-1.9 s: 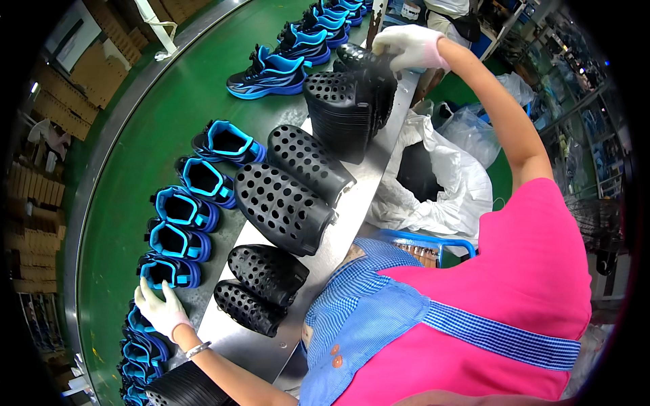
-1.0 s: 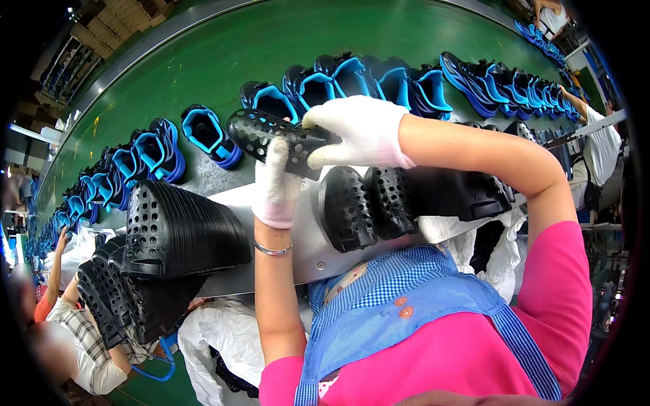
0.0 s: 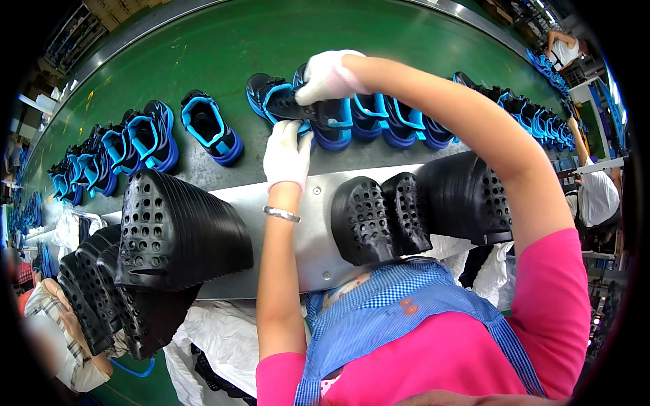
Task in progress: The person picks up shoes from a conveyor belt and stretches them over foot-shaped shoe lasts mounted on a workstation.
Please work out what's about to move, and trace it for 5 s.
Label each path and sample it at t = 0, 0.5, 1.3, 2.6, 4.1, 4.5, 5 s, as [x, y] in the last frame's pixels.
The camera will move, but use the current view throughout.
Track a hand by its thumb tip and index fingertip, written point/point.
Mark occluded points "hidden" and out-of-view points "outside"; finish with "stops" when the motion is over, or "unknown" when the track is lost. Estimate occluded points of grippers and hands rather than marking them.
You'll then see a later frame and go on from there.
black perforated shoe insert: hidden hidden hidden [552, 167] [303, 99] hidden hidden
black and blue sneaker: [276, 104] [267, 104] [240, 110] [226, 110] stops
black and blue sneaker: [329, 118] [329, 118] [329, 118] [329, 118] [292, 101] [282, 98] [280, 97]
left hand: [311, 135]/[297, 123] [311, 139]/[298, 134] [263, 130]/[246, 117] [279, 130]/[270, 120] [315, 128]/[308, 120] [318, 131]/[305, 133] [315, 134]/[301, 139]
right hand: [304, 102]/[327, 98] [279, 119]/[282, 110] [434, 104]/[425, 87] [563, 196]/[569, 179] [322, 98]/[343, 89] [302, 115]/[299, 110] [304, 114]/[299, 110]

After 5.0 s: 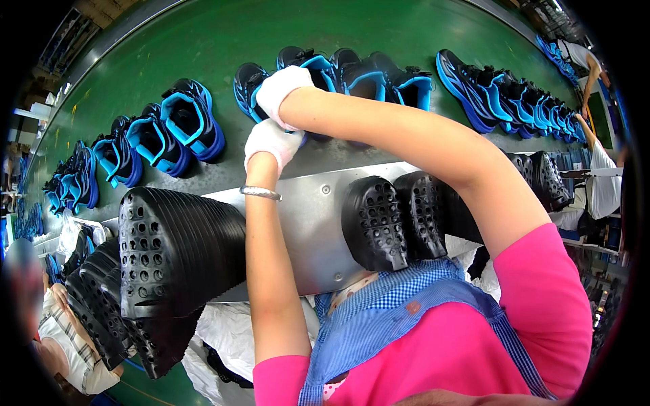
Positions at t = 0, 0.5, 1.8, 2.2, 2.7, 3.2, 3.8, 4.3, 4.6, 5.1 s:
black perforated shoe insert: hidden hidden [559, 181] [560, 181] [560, 180] [560, 176] [562, 178] [578, 183] [583, 156] [417, 134]
black and blue sneaker: [256, 94] [255, 107] [200, 102] stops
left hand: [301, 130]/[286, 135] [285, 131]/[272, 128] [300, 116]/[278, 94] [314, 118]/[294, 98] [327, 116]/[309, 98] [328, 119]/[311, 100] [343, 122]/[326, 105] [354, 115]/[333, 97] [391, 109]/[370, 90] [412, 124]/[415, 108]
right hand: [285, 110]/[280, 106] [314, 104]/[321, 96] [564, 204]/[567, 186] [563, 204]/[568, 185] [562, 206]/[567, 192] [561, 193]/[565, 189] [561, 194]/[568, 189] [581, 193]/[584, 190] [589, 173]/[589, 165] [454, 154]/[448, 121]

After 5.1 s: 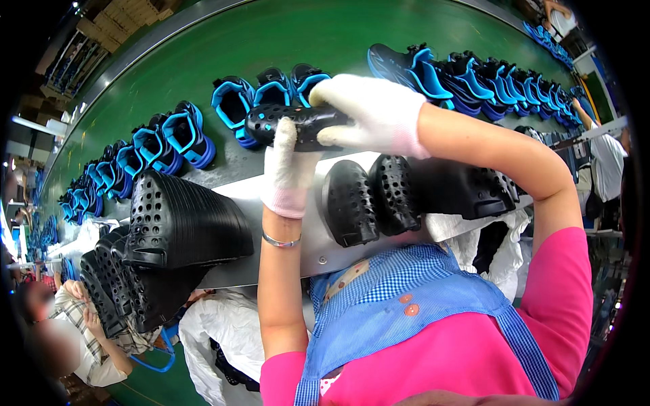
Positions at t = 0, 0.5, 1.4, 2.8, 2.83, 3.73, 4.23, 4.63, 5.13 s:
black perforated shoe insert: [295, 127] [250, 110] hidden hidden hidden hidden hidden hidden hidden
black perforated shoe insert: hidden hidden hidden hidden hidden [546, 151] [554, 118] [321, 130] [297, 131]
black and blue sneaker: [236, 110] [236, 110] [264, 94] [241, 104] [238, 101] [272, 105] [223, 104] stops
left hand: [283, 121]/[304, 107] [229, 121]/[233, 118] [293, 124]/[282, 114] [260, 124]/[248, 123] [258, 117]/[245, 115] [305, 117]/[291, 111] [297, 98]/[284, 88] [281, 101]/[318, 86] [253, 99]/[278, 91]
right hand: [327, 133]/[327, 107] [280, 116]/[296, 103] [278, 99]/[275, 95] [311, 61]/[312, 51] [351, 50]/[353, 40] [553, 178]/[558, 162] [564, 155]/[569, 133] [373, 142]/[370, 112] [307, 134]/[325, 121]

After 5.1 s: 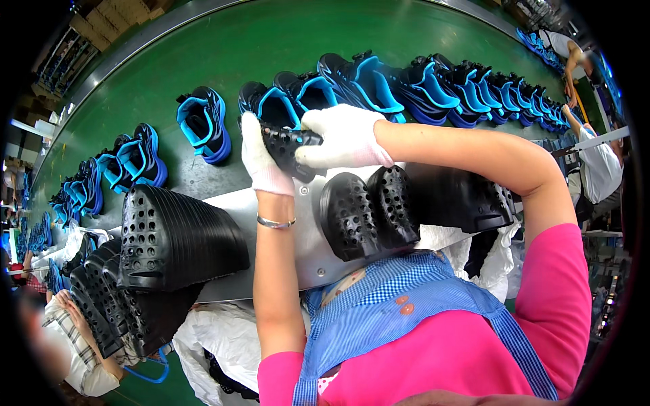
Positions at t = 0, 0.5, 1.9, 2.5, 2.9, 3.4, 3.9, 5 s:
black perforated shoe insert: [288, 150] [276, 113] hidden hidden hidden hidden hidden hidden
black perforated shoe insert: hidden hidden hidden [541, 164] [543, 164] [542, 165] [546, 168] [314, 131]
black and blue sneaker: [269, 108] [265, 110] [234, 118] [220, 119] stops
left hand: [242, 116]/[268, 106] [295, 142]/[283, 133] [258, 141]/[245, 132] [274, 119]/[260, 98] [294, 121]/[281, 100] [298, 125]/[287, 109] [312, 126]/[303, 111] [300, 128]/[317, 118]
right hand: [305, 157]/[321, 141] [293, 113]/[304, 104] [469, 92]/[458, 76] [550, 186]/[552, 171] [549, 187]/[551, 171] [543, 186]/[548, 169] [552, 188]/[557, 177] [347, 145]/[363, 128]

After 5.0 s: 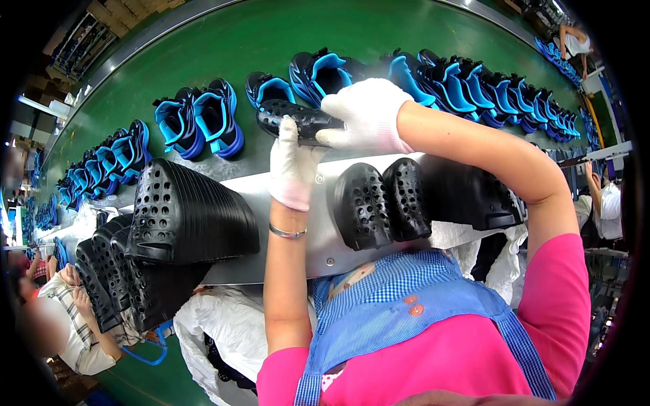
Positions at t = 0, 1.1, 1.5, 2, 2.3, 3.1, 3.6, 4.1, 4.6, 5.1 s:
black perforated shoe insert: [559, 173] [559, 173] [559, 173] [559, 173] [559, 173] [553, 176] [535, 131] [327, 139] [321, 92] hidden
black and blue sneaker: [270, 93] [258, 96] [257, 95] [266, 98] [245, 107] [235, 107] stops
black and blue sneaker: [323, 78] [323, 78] [323, 78] [323, 78] [323, 78] [323, 78] [323, 78] [323, 78] [323, 78] [288, 94]
left hand: [285, 120]/[306, 111] [302, 127]/[292, 131] [298, 124]/[289, 128] [286, 124]/[274, 125] [250, 124]/[238, 117] [309, 113]/[295, 99] [380, 96]/[372, 82] [295, 111]/[314, 106] [296, 102]/[302, 103] [331, 119]/[316, 124]
right hand: [330, 137]/[349, 120] [272, 108]/[276, 104] [271, 110]/[270, 103] [274, 98]/[281, 95] [503, 90]/[498, 85] [561, 203]/[561, 185] [550, 167]/[551, 140] [356, 161]/[363, 131] [340, 101]/[352, 94] [308, 100]/[302, 95]

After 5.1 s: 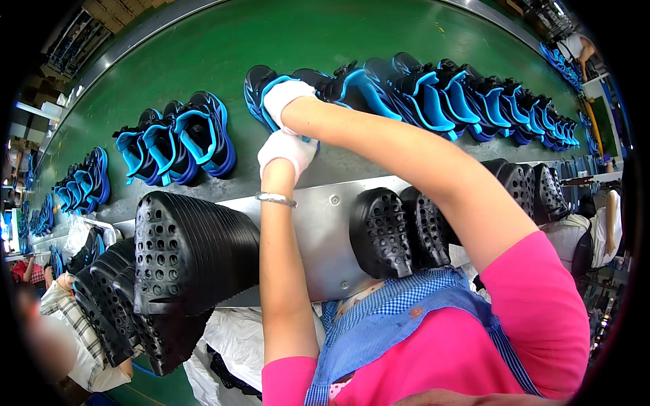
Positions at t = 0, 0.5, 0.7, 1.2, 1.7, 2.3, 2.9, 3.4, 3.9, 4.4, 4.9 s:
black perforated shoe insert: hidden hidden hidden hidden hidden hidden [575, 197] [561, 201] [561, 201] [561, 201] hidden
black perforated shoe insert: [428, 225] [428, 225] [428, 225] [428, 225] [428, 225] [428, 225] [428, 225] [428, 225] [442, 208] [398, 229] [338, 155]
black and blue sneaker: [268, 98] [267, 102] [273, 98] [269, 94] [259, 108] [265, 121] [306, 111] [299, 102] stops
left hand: [315, 138]/[299, 142] [310, 136]/[300, 139] [314, 135]/[297, 138] [302, 95]/[288, 111] [305, 139]/[286, 143] [292, 146]/[276, 142] [335, 132]/[319, 127] [327, 147]/[299, 123] [329, 180]/[311, 162] [364, 171]/[398, 154] [297, 106]/[307, 106]
right hand: [288, 118]/[282, 111] [275, 117]/[271, 110] [287, 115]/[285, 109] [305, 69]/[303, 70] [278, 123]/[275, 115] [270, 108]/[269, 100] [587, 222]/[587, 198] [575, 221]/[579, 205] [413, 271]/[420, 251] [465, 264]/[463, 229] [380, 175]/[391, 151]

